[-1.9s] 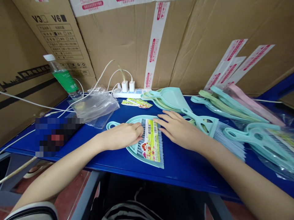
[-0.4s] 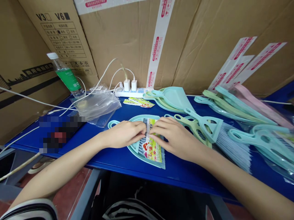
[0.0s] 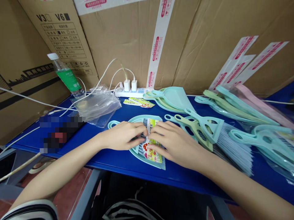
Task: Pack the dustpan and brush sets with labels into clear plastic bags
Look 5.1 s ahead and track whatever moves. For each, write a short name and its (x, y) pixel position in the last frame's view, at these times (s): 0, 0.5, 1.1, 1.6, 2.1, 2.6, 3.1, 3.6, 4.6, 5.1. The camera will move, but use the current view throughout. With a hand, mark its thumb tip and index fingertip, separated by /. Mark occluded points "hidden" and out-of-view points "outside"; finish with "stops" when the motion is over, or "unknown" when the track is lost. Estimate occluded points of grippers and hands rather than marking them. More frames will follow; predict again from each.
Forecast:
colorful paper label: (153, 143) (153, 142) (156, 136) (157, 133) (159, 124) (156, 125) stops
left hand: (143, 138)/(144, 139) (144, 134)/(141, 136) (143, 133)/(139, 136) (148, 137)/(141, 140) (149, 142)/(139, 144) (148, 146)/(147, 143) (148, 142)/(143, 144) (148, 144)/(144, 146) (149, 146)/(145, 147) (148, 148)/(145, 150)
right hand: (148, 143)/(149, 142) (150, 158)/(145, 140) (155, 149)/(148, 139) (159, 145)/(155, 146) (168, 123)/(171, 130) (157, 133)/(158, 139) (154, 142)/(154, 146) stops

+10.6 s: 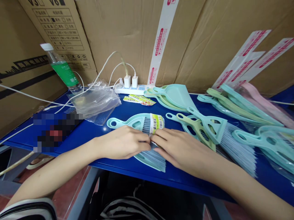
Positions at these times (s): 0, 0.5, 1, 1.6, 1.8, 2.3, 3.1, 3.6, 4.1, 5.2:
mint dustpan and brush set: (147, 152) (147, 152) (147, 152) (147, 152) (143, 138) stops
colorful paper label: (157, 125) (157, 125) (155, 134) (152, 140) (153, 142) (154, 142) (156, 140) stops
left hand: (146, 148)/(146, 150) (145, 145)/(143, 148) (135, 129)/(134, 122) (136, 129)/(134, 123) (139, 129)/(136, 125) (140, 129)/(136, 125) (139, 129)/(136, 125) (129, 125)/(134, 124) (137, 127)/(134, 125) (131, 127)/(133, 126)
right hand: (155, 147)/(153, 146) (159, 143)/(154, 147) (150, 153)/(147, 148) (145, 152)/(141, 127) (146, 152)/(141, 126) (147, 151)/(142, 125) (152, 145)/(149, 123) stops

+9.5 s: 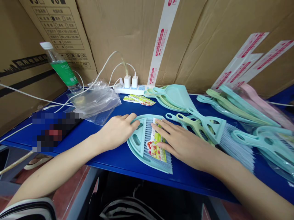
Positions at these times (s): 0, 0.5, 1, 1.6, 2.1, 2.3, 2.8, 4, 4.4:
left hand: (132, 128)/(134, 126) (132, 128)/(134, 126) (131, 128)/(134, 126) (132, 128)/(134, 126) (132, 128)/(134, 126) (131, 125)/(133, 124) (127, 123)/(124, 126) stops

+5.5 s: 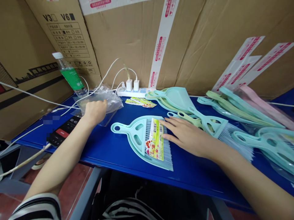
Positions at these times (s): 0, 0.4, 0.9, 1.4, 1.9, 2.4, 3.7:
mint dustpan and brush set: (144, 138) (144, 138) (144, 138) (144, 137) (145, 135) (145, 134) (146, 132)
colorful paper label: (155, 140) (155, 140) (155, 140) (155, 140) (155, 140) (155, 140) (157, 131)
clear plastic bag: (105, 104) (105, 104) (113, 110) (110, 110) (110, 110) (110, 111) (116, 116)
left hand: (102, 109)/(103, 107) (101, 105)/(101, 106) (115, 115)/(118, 116) (118, 122)/(115, 129) (118, 121)/(115, 130) (118, 121)/(115, 129) (119, 119)/(116, 125)
right hand: (160, 134)/(156, 122) (159, 132)/(155, 118) (158, 136)/(155, 121) (159, 132)/(155, 118) (162, 122)/(156, 114) (166, 115)/(161, 108) (159, 124)/(152, 114)

